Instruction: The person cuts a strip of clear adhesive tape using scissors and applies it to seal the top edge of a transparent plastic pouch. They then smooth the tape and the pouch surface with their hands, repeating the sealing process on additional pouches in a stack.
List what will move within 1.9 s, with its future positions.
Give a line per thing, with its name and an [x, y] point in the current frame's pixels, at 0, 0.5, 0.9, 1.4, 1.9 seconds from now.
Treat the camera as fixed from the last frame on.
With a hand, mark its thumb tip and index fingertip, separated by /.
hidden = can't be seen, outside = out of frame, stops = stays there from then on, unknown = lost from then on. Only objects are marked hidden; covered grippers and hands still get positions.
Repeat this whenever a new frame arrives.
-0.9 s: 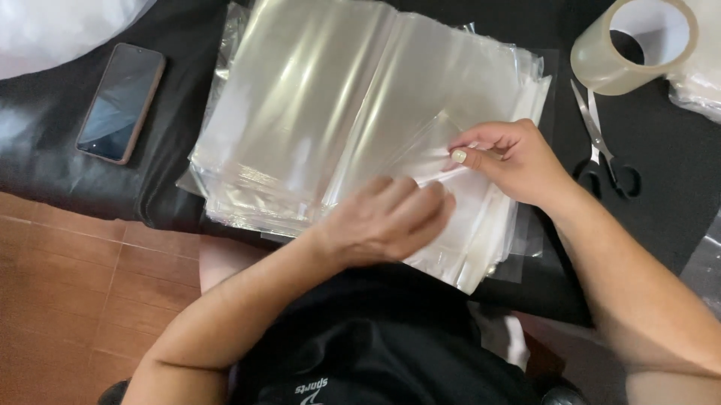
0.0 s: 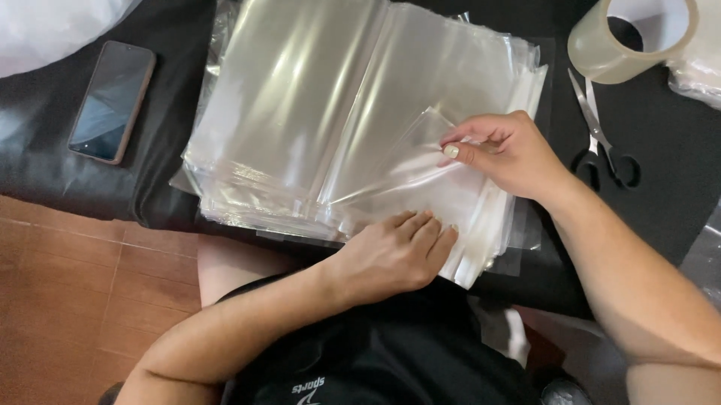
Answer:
left hand: [435, 239]/[446, 231] [427, 157]/[420, 159] [439, 230]/[433, 215] [427, 210]/[437, 207] [417, 170]/[435, 151]
right hand: [442, 153]/[440, 145] [454, 143]/[450, 148] [446, 153]/[445, 146] [442, 152]/[442, 142] [452, 153]/[444, 149]

